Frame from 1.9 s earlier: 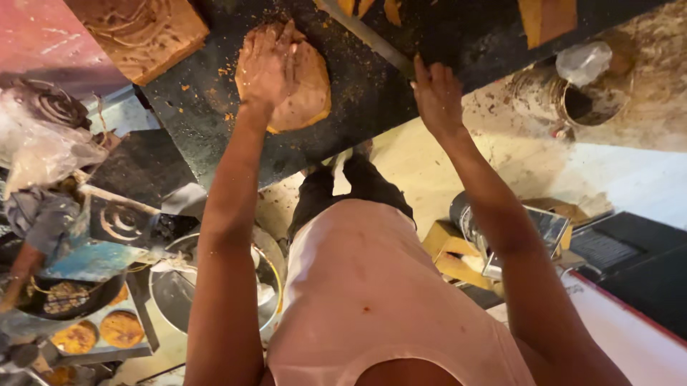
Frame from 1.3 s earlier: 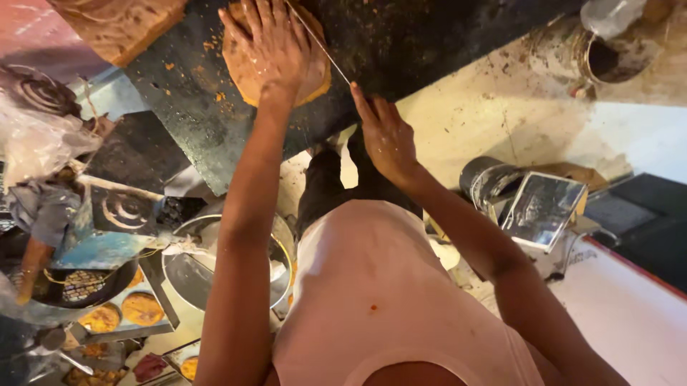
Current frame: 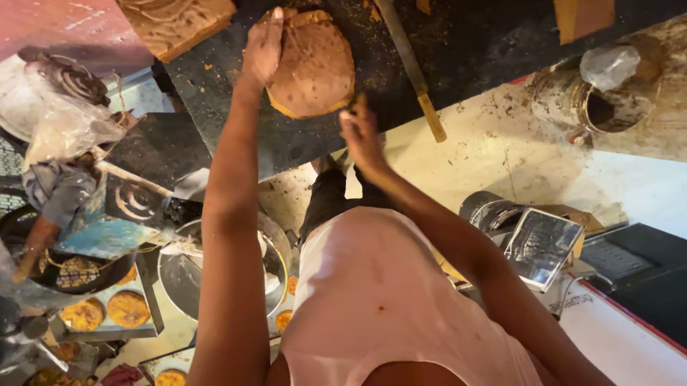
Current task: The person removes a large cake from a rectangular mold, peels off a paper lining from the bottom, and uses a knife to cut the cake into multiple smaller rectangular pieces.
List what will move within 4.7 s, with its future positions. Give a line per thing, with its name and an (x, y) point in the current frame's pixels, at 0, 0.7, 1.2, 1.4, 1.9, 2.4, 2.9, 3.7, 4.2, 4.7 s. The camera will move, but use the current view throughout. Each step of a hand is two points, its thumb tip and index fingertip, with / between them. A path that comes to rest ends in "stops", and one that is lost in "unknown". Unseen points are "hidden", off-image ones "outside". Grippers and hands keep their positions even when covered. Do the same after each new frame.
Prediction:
round brown cake: (307, 64) (325, 55) (332, 50) (326, 55) (313, 69) (315, 76) (315, 71) (332, 55) (343, 55) (338, 64)
long knife with wooden handle: (412, 69) (412, 69) (432, 52) (417, 53) (378, 58) (379, 61) (424, 46) (452, 66) (431, 66) (403, 69)
left hand: (280, 9)/(287, 22) (290, 50)/(287, 31) (337, 48)/(306, 15) (347, 35)/(320, 9) (337, 34)/(317, 13) (339, 38)/(317, 19) (271, 35)/(266, 17) (299, 63)/(270, 47) (386, 61)/(356, 25) (384, 52)/(363, 19)
right hand: (347, 112)/(367, 83) (372, 53)/(370, 25) (433, 87)/(440, 52) (428, 94)/(427, 62) (411, 110)/(390, 74) (404, 117)/(393, 82) (412, 101)/(417, 66) (400, 25)/(401, 9) (437, 114)/(442, 78) (421, 125)/(414, 88)

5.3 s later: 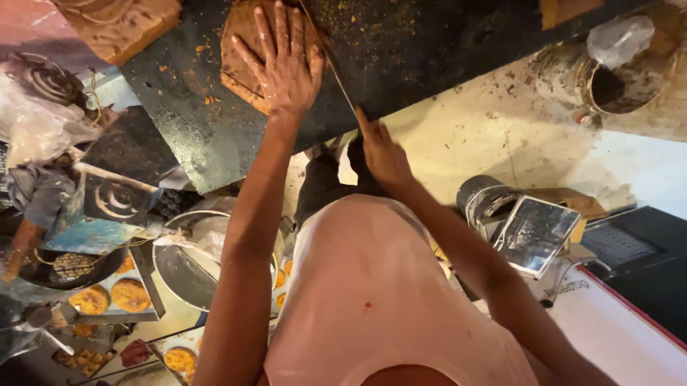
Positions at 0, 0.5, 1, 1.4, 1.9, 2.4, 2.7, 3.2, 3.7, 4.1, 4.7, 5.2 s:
round brown cake: (273, 57) (291, 45) (295, 30) (284, 17) (281, 22) (282, 20) (280, 22) (302, 23) (308, 37) (311, 42) (295, 55) (295, 61)
long knife with wooden handle: (341, 81) (408, 50) (408, 50) (384, 44) (339, 38) (342, 27) (364, 50) (443, 38) (443, 38) (443, 38) (388, 40) (357, 54)
left hand: (314, 46)/(292, 4) (274, 110)/(279, 19) (322, 85)/(310, 6) (324, 23)/outside (317, 9)/outside (318, 9)/outside (300, 6)/outside outside (292, 43)/(266, 19) (322, 56)/(284, 20) (338, 37)/(307, 9) (327, 35)/(296, 9)
right hand: (363, 130)/(356, 96) (367, 76)/(385, 40) (369, 9)/outside (398, 87)/(404, 44) (363, 105)/(358, 61) (357, 83)/(355, 49) (379, 105)/(383, 73) (316, 82)/(357, 57) (346, 33)/(357, 4) (398, 43)/(389, 15) (426, 91)/(411, 55) (410, 96)/(381, 66)

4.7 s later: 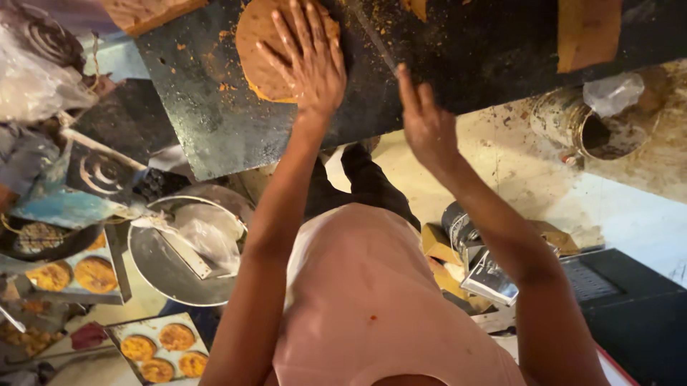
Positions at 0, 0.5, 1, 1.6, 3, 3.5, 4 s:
round brown cake: (288, 49) (287, 55) (289, 53) (293, 49) (311, 50) stops
long knife with wooden handle: (384, 51) (351, 59) (351, 51) (437, 51) (365, 78) (362, 83) (367, 92)
left hand: (335, 39)/(307, 4) (324, 35)/(296, 2) (329, 30)/outside (244, 39)/(234, 24) (351, 45)/(337, 8) (346, 48)/(337, 12) (349, 42)/(340, 7)
right hand: (415, 109)/(405, 70) (398, 112)/(373, 76) (383, 107)/(369, 72) (345, 68)/(360, 40) (381, 150)/(379, 107) (382, 150)/(380, 110) (371, 155)/(377, 119)

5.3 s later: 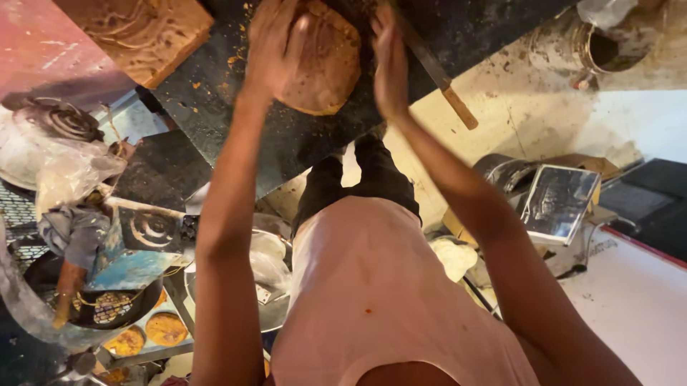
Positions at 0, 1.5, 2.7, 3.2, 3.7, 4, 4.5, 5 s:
round brown cake: (309, 59) (292, 78) (292, 77) (309, 68) (320, 61) (309, 73) (309, 76) (310, 68)
long knife with wooden handle: (429, 64) (386, 72) (390, 58) (436, 42) (445, 27) (383, 74) (363, 87) (361, 67)
left hand: (303, 24)/(299, 5) (303, 41)/(271, 29) (246, 42)/(240, 36) (252, 85)/(255, 60) (334, 74)/(297, 44) (339, 55)/(315, 22) (339, 54)/(319, 28) (340, 49)/(321, 24)
right hand: (375, 51)/(385, 16) (421, 116)/(408, 84) (424, 102)/(417, 73) (361, 40)/(337, 19) (453, 51)/(461, 13) (412, 121)/(408, 89) (390, 139)/(382, 101) (379, 121)/(375, 81)

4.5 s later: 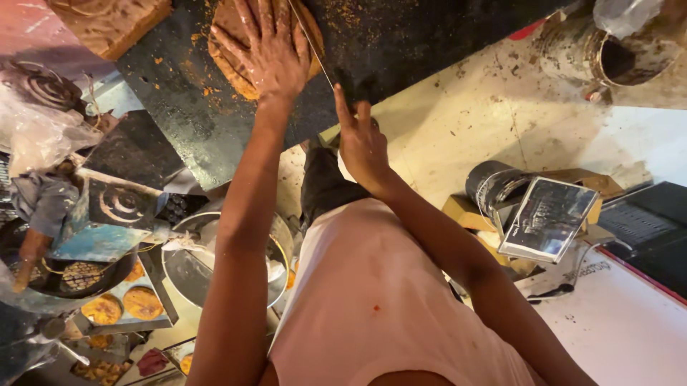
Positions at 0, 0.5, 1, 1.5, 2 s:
round brown cake: (265, 45) (267, 37) (284, 18) (294, 9) outside
long knife with wooden handle: (321, 64) (321, 42) (377, 18) (403, 40) (375, 12)
left hand: (297, 24)/outside (300, 19)/outside outside (259, 35)/(243, 17) outside
right hand: (350, 125)/(338, 82) (340, 104)/(334, 59) (378, 63)/(389, 29) outside (374, 67)/(388, 22)

